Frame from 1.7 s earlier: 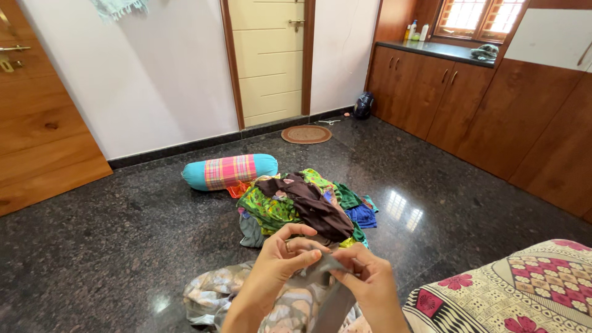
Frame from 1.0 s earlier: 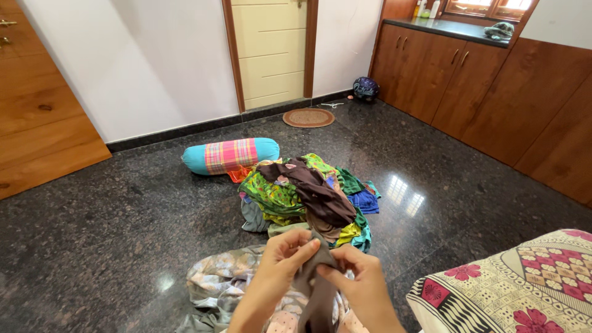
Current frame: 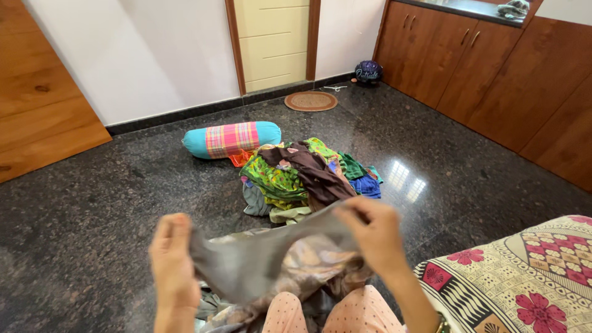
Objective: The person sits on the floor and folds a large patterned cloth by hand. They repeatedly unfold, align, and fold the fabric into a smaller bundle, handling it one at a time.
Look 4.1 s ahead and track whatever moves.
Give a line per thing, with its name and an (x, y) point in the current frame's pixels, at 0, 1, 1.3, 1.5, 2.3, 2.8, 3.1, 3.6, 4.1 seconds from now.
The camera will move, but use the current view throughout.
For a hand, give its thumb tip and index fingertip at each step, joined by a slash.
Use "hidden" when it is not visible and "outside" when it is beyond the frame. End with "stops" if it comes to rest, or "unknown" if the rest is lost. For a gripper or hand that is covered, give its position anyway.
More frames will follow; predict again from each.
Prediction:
grey-bordered patterned cloth: (278, 273) (277, 277) (267, 268) (272, 259) (267, 263) (287, 230) (270, 255) (271, 259) (286, 251)
left hand: (185, 219)/(193, 223) (222, 218)/(235, 220) (171, 215)/(182, 215) (174, 213)/(173, 211) (206, 200)/(214, 201) (140, 207)/(152, 208) (121, 220)/(139, 219) (138, 219)/(165, 218) (211, 209)/(220, 218)
right hand: (342, 214)/(339, 214) (331, 268)/(327, 261) (368, 224)/(365, 214) (389, 199)/(385, 197) (339, 305)/(337, 295) (487, 171)/(487, 147) (414, 223)/(395, 208) (377, 210)/(368, 216) (364, 210)/(358, 206)

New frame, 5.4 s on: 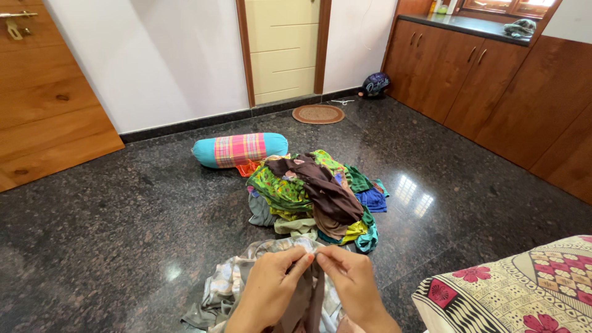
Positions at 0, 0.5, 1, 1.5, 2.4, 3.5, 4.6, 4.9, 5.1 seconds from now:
grey-bordered patterned cloth: (303, 296) (309, 300) (292, 296) (288, 305) (279, 284) (264, 272) (302, 307) (295, 294) (285, 285)
left hand: (310, 258)/(301, 266) (319, 272)/(312, 268) (295, 238)/(292, 259) (298, 265)/(291, 274) (204, 228)/(202, 255) (169, 225)/(188, 229) (309, 267)/(309, 250) (283, 251)/(285, 254) (257, 242)/(258, 247)
right hand: (319, 257)/(318, 254) (315, 260)/(315, 262) (309, 265)/(308, 255) (310, 260)/(308, 252) (356, 219)/(359, 213) (376, 256)/(373, 243) (300, 257)/(303, 252) (330, 253)/(327, 243) (336, 246)/(334, 240)

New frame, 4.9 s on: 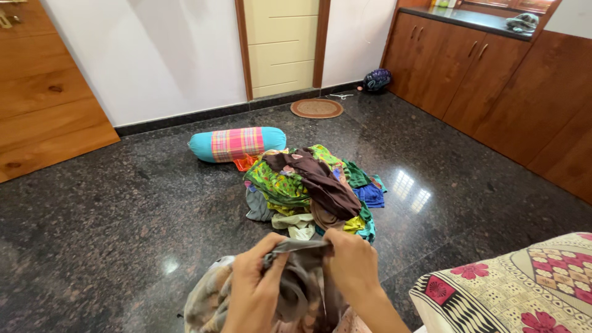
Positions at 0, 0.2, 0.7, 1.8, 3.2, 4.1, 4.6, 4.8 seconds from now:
grey-bordered patterned cloth: (296, 291) (285, 282) (267, 278) (235, 283) (323, 249) (261, 273) (256, 280) (252, 279)
left hand: (285, 248)/(287, 251) (259, 239)/(260, 244) (202, 226)/(211, 233) (317, 290)/(298, 269) (146, 244)/(163, 240) (164, 244)/(182, 238) (166, 248)/(184, 247) (167, 248)/(184, 246)
right hand: (332, 251)/(329, 241) (338, 244)/(336, 238) (341, 260)/(333, 243) (313, 273)/(308, 261) (490, 193)/(516, 180) (364, 255)/(358, 242) (355, 267)/(353, 263) (353, 282)/(351, 268)

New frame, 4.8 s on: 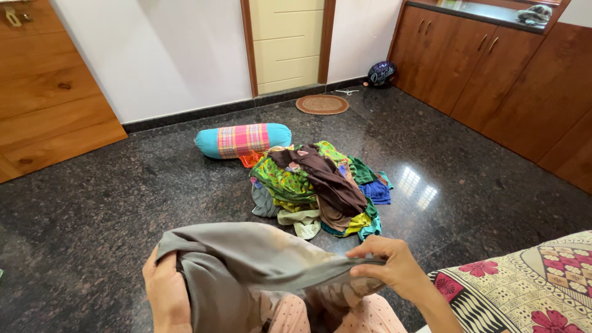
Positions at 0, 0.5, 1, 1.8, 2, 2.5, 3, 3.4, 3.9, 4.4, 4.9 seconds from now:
grey-bordered patterned cloth: (254, 270) (260, 277) (274, 269) (271, 289) (273, 290) (285, 268) (287, 309) (292, 293) (265, 272) (321, 234) (272, 273)
left hand: (170, 241)/(187, 239) (165, 241)/(183, 240) (210, 253)/(213, 223) (260, 249)/(266, 238) (262, 253)/(269, 248) (193, 238)/(199, 244) (294, 282)/(298, 262) (274, 259)/(272, 258) (157, 237)/(162, 237) (187, 236)/(191, 238) (182, 242)/(185, 239)
right hand: (355, 272)/(352, 258) (364, 257)/(362, 250) (376, 228)/(376, 227) (313, 286)/(306, 264) (294, 292)/(288, 271) (407, 197)/(413, 195) (278, 269)/(275, 267) (321, 265)/(318, 249) (382, 240)/(376, 234) (462, 158)/(463, 139) (394, 247)/(384, 232)

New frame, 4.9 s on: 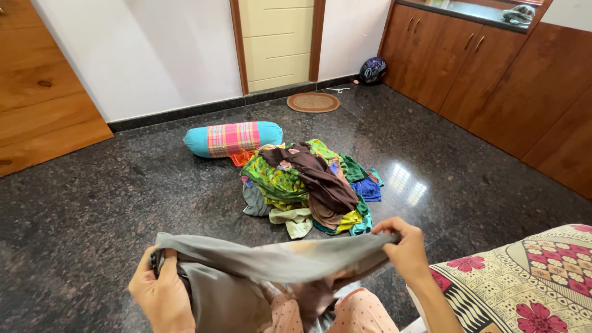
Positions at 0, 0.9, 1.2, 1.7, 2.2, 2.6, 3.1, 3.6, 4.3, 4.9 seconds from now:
grey-bordered patterned cloth: (264, 276) (299, 315) (298, 296) (254, 269) (280, 258) (269, 280) (257, 284) (298, 297) (268, 284) (283, 308)
left hand: (171, 247)/(173, 244) (306, 281)/(308, 257) (291, 268)/(292, 266) (159, 238)/(160, 234) (150, 246)/(154, 241) (189, 247)/(195, 257) (308, 284)/(297, 249) (289, 262)/(289, 263) (184, 245)/(192, 244) (285, 280)/(274, 274)
right hand: (384, 246)/(375, 232) (289, 269)/(288, 263) (327, 281)/(318, 262) (390, 232)/(375, 236) (421, 225)/(406, 202) (365, 250)/(353, 253) (314, 253)/(305, 242) (305, 264)/(302, 253) (371, 226)/(370, 228) (290, 260)/(292, 258)

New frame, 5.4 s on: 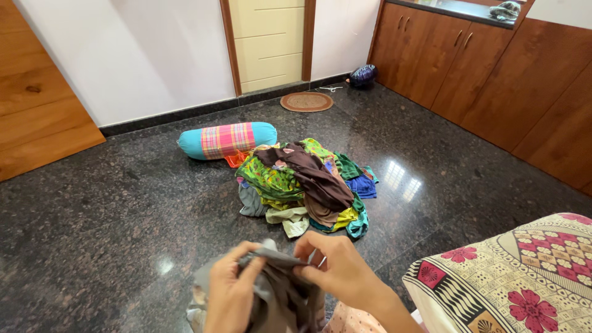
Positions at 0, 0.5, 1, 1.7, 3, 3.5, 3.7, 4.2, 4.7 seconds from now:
grey-bordered patterned cloth: (273, 296) (248, 289) (226, 281) (244, 296) (251, 283) (256, 282) (235, 273) (233, 269) (247, 211)
left hand: (263, 256)/(267, 256) (186, 252)/(191, 247) (111, 258)/(129, 266) (215, 256)/(222, 261) (229, 265)/(228, 240) (224, 250)/(232, 244) (184, 238)/(192, 234) (184, 237)/(192, 236) (289, 130)/(280, 129)
right hand: (302, 273)/(303, 261) (341, 254)/(338, 249) (387, 208)/(381, 206) (289, 307)/(288, 297) (300, 244)/(302, 234) (310, 277)/(309, 266) (337, 252)/(328, 246) (353, 224)/(348, 218) (376, 117)/(371, 114)

